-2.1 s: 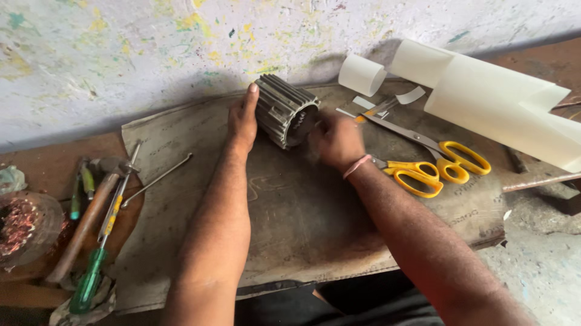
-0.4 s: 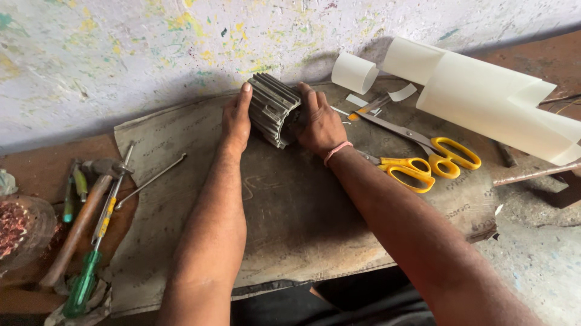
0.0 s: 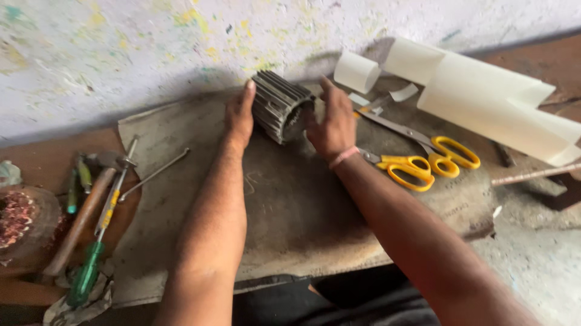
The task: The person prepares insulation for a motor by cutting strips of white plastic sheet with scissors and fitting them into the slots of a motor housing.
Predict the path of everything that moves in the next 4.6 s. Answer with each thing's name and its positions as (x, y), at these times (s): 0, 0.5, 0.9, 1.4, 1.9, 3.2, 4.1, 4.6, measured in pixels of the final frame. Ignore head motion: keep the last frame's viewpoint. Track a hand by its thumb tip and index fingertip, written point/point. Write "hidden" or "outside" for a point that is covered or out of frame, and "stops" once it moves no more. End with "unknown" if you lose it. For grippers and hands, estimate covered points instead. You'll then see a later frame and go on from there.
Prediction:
small white plastic strip: hidden hidden hidden hidden hidden hidden (234, 84) (308, 143)
left hand: (249, 86)/(260, 92) (249, 85)/(261, 94) (249, 85)/(261, 94) (249, 86)/(259, 88) (225, 84)/(235, 78) (260, 103)/(262, 93) (224, 103)/(220, 95) (289, 156)/(294, 158)
right hand: (312, 113)/(323, 81) (298, 144)/(294, 132) (297, 149)/(293, 127) (296, 152)/(291, 128) (321, 117)/(329, 93) (312, 127)/(317, 94) (323, 114)/(330, 88) (320, 139)/(321, 132)

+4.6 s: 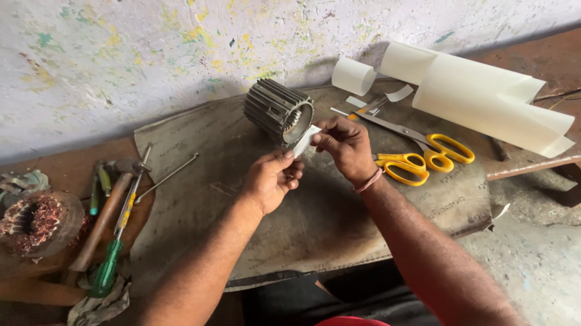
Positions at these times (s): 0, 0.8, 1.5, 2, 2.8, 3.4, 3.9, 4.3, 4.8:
small white plastic strip: (306, 141) (323, 165) (325, 171) (327, 153) (339, 124) (337, 125) (336, 125) (313, 186) (340, 194)
large yellow-handled scissors: (420, 139) (420, 139) (417, 135) (426, 153) (372, 205) (372, 204) (378, 203) (427, 137) (429, 142)
left hand: (288, 154)/(294, 156) (323, 151)/(320, 153) (326, 175)/(322, 174) (327, 156)/(328, 156) (340, 132)/(338, 135) (339, 134)/(336, 138) (340, 138)/(335, 142) (323, 180)/(310, 176) (339, 179)/(341, 176)
right hand: (316, 137)/(318, 131) (327, 154)/(330, 155) (438, 148)/(435, 133) (443, 172)/(439, 142) (395, 250)/(375, 208) (396, 250)/(378, 214) (397, 242)/(386, 222) (447, 154)/(447, 146) (381, 169)/(387, 161)

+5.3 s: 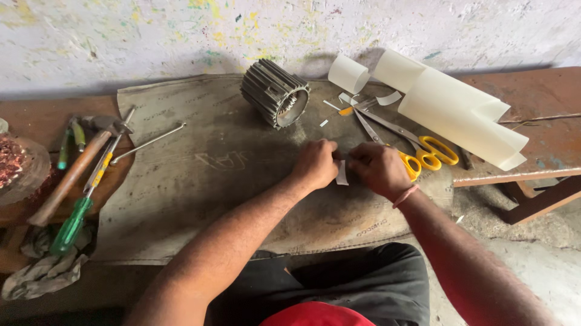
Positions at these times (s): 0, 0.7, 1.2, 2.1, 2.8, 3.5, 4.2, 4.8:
small white plastic strip: (341, 172) (341, 176) (339, 177) (341, 174) (354, 168) (346, 167) (344, 167) (341, 160)
smaller yellow-handled scissors: (384, 147) (384, 147) (384, 147) (382, 143) (410, 173) (403, 179) (397, 188) (398, 182)
left hand: (337, 159)/(335, 156) (333, 164)/(330, 160) (331, 168)/(329, 163) (322, 175)/(332, 170) (352, 173)/(338, 163) (346, 181)/(336, 167) (344, 182)/(334, 171) (346, 185)/(338, 161)
right hand: (353, 163)/(353, 154) (340, 167)/(339, 161) (340, 169)/(341, 165) (363, 130)/(370, 120) (371, 150)/(365, 149) (349, 159)/(360, 161) (353, 162)/(360, 165) (351, 175)/(347, 161)

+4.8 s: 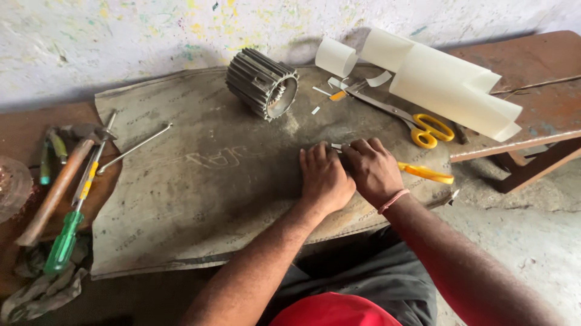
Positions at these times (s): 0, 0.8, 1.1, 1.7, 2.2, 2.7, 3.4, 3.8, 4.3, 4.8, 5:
small white plastic strip: (337, 148) (340, 148) (338, 147) (345, 143) (359, 131) (339, 159) (321, 166) (313, 167) (316, 164) (316, 168) (314, 169)
smaller yellow-handled scissors: (396, 166) (398, 163) (398, 162) (393, 130) stops
left hand: (344, 173)/(333, 150) (319, 156)/(333, 125) (320, 152)/(331, 130) (334, 146)/(336, 135) (328, 128)/(324, 130) (325, 155)/(327, 142) (316, 164)/(317, 161) (311, 168)/(309, 167) stops
right hand: (348, 162)/(342, 148) (357, 163)/(340, 150) (358, 165)/(342, 154) (361, 120)/(357, 105) (372, 131)/(377, 123) (361, 168)/(356, 169) (324, 176)/(321, 157) (326, 178)/(317, 168) (324, 172)/(325, 161) (321, 174)/(320, 170) (322, 176)/(319, 169)

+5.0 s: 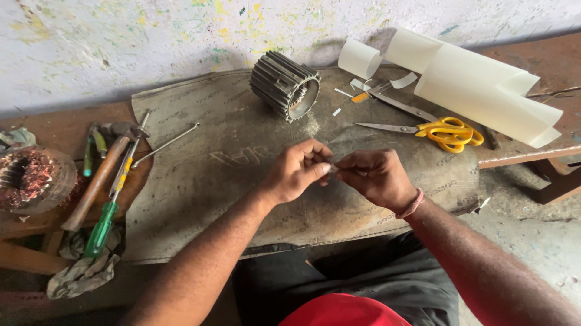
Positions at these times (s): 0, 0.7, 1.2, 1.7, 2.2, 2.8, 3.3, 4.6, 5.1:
small white plastic strip: (332, 168) (324, 159) (306, 102) hidden hidden hidden hidden hidden hidden
left hand: (329, 169)/(329, 165) (321, 157)/(318, 154) (267, 76)/(262, 70) (264, 84)/(260, 82) stops
right hand: (340, 175)/(337, 168) (330, 166)/(329, 160) (307, 104)/(311, 100) (302, 104)/(307, 100) (297, 106)/(301, 100) (299, 106)/(301, 101) (296, 111)/(294, 107) (299, 109)/(298, 105) (301, 113)/(300, 107)

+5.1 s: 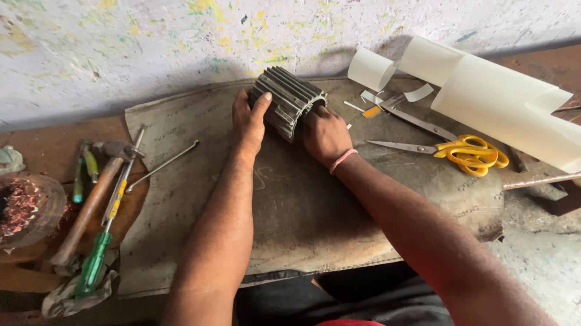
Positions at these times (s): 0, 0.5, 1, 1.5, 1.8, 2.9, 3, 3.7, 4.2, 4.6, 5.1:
left hand: (267, 95)/(262, 94) (268, 95)/(263, 95) (266, 95)/(262, 93) (268, 95)/(263, 94) (267, 95)/(264, 92) (267, 94)/(262, 88) (265, 94)/(264, 82) (268, 89)/(270, 83) stops
right hand: (306, 127)/(305, 120) (308, 129)/(310, 122) (304, 130)/(301, 119) (301, 128)/(303, 118) (305, 124)/(311, 122) (310, 116)/(325, 98) (310, 116)/(324, 99) (305, 115)/(323, 97) (308, 120)/(324, 99) (310, 119)/(325, 100) (332, 103)/(334, 99)

